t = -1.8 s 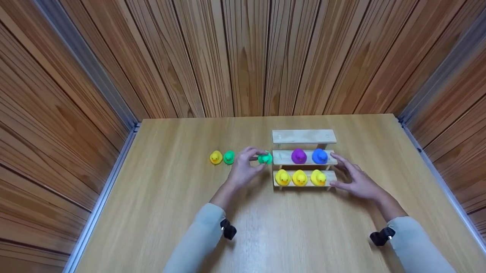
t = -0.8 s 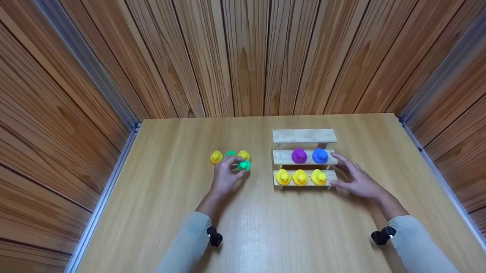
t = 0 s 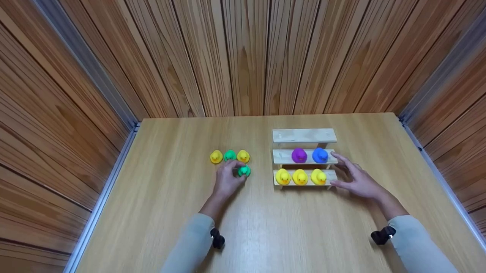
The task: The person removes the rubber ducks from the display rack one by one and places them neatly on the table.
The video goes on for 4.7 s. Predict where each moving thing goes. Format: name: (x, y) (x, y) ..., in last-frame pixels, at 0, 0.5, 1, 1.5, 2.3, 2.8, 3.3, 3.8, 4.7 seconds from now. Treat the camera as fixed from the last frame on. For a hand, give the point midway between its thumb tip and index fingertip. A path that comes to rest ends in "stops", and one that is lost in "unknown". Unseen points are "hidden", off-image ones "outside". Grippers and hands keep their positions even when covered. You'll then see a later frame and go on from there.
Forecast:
left hand: (249, 171) (249, 172) (250, 170) (257, 163) (285, 160) (300, 158) (307, 159) (308, 157) (310, 156)

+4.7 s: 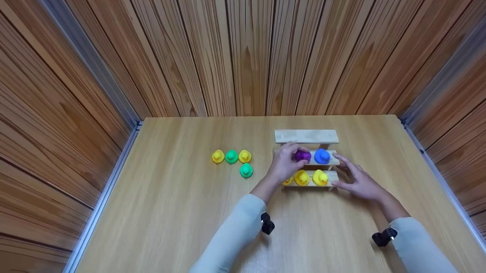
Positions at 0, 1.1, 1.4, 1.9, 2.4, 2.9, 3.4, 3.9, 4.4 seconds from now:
purple rubber duck: (302, 156) (281, 155) (270, 156) (251, 160) (236, 164) (232, 169) stops
left hand: (312, 157) (288, 156) (276, 158) (257, 161) (243, 165) (240, 170) stops

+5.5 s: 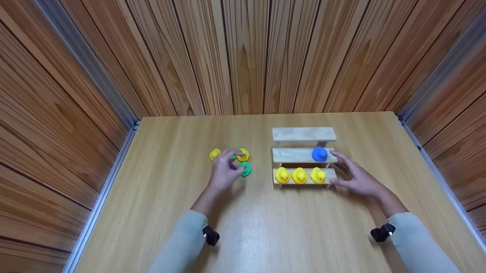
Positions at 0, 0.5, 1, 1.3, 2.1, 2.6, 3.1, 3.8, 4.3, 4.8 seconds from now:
left hand: (249, 161) (271, 158) (292, 154) (302, 152) (322, 152) (326, 153) (328, 153) (328, 153) (327, 153) (325, 151)

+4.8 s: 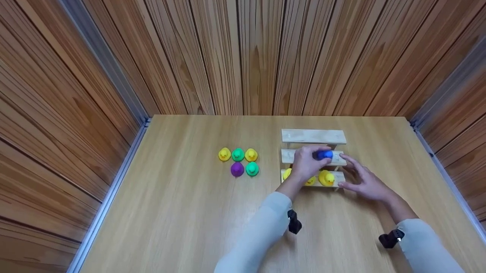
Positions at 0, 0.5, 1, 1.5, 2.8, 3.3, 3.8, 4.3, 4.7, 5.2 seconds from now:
blue rubber duck: (325, 155) (314, 154) (300, 153) (286, 152) (242, 159) (229, 161) (225, 167) stops
left hand: (334, 154) (323, 153) (309, 152) (295, 152) (249, 159) (235, 161) (229, 166) stops

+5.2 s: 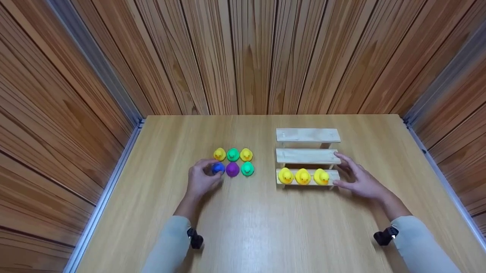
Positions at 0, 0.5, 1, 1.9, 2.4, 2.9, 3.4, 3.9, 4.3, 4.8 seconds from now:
left hand: (224, 167) (229, 166) (238, 168) (272, 169) (289, 174) (293, 175) (294, 176) (294, 177) (295, 177) (289, 177)

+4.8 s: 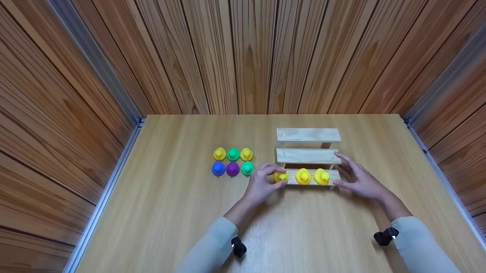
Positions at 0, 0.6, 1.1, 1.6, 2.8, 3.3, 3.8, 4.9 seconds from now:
yellow rubber duck: (280, 177) (263, 180) (252, 182) stops
left hand: (289, 177) (272, 181) (260, 183) (255, 186) (255, 184) (258, 179) (274, 176) (308, 176)

